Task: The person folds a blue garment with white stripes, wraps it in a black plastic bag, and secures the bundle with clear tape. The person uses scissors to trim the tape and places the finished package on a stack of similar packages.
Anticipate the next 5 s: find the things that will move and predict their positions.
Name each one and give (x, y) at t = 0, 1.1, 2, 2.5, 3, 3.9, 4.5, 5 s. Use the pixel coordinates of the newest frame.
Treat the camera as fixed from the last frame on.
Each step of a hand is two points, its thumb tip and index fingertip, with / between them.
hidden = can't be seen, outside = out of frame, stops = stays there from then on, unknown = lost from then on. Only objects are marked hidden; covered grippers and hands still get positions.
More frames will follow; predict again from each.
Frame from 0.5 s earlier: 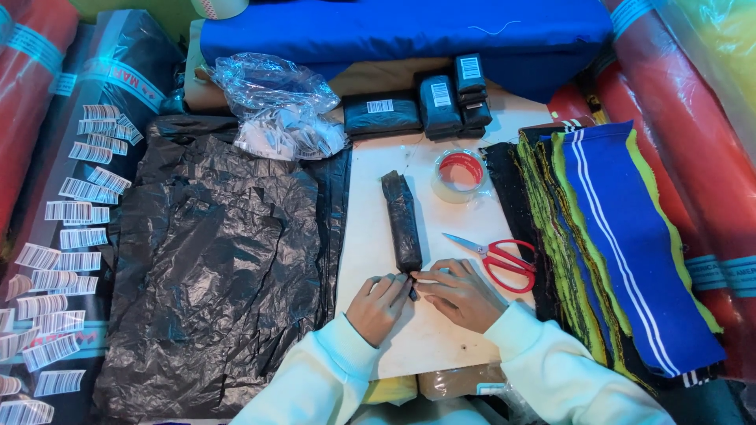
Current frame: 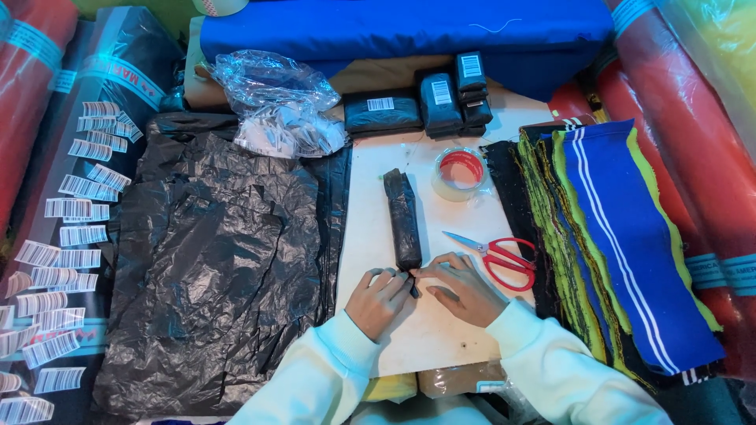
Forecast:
left hand: (408, 293)/(402, 292) (407, 280)/(404, 279) (408, 284)/(405, 284) (408, 284)/(405, 284) (406, 285)/(406, 285) (411, 273)/(405, 276) (408, 267)/(400, 272) (406, 267)/(403, 263)
right hand: (432, 289)/(420, 281) (415, 281)/(418, 282) (414, 276)/(417, 283) (414, 277)/(418, 277) (413, 276)/(415, 279) (415, 278)/(418, 268) (415, 267)/(415, 262) (416, 263)/(413, 265)

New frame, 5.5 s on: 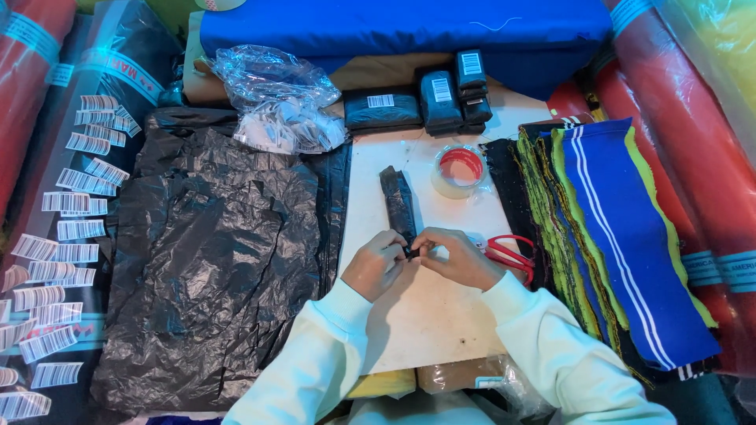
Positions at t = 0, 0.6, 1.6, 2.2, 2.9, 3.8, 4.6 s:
long bundle wrapped in black plastic: (400, 213) (401, 212) (402, 217) (416, 276) stops
left hand: (403, 262)/(401, 261) (404, 261)/(402, 258) (404, 256)/(400, 257) (411, 265)/(406, 267) (417, 270)/(417, 264) (421, 281)/(417, 279) (414, 284)/(411, 283)
right hand: (417, 258)/(412, 251) (413, 262)/(414, 255) (415, 261)/(407, 241) (420, 285)/(421, 262) (421, 275)/(422, 269) (431, 275)/(431, 275) (425, 289)/(426, 282)

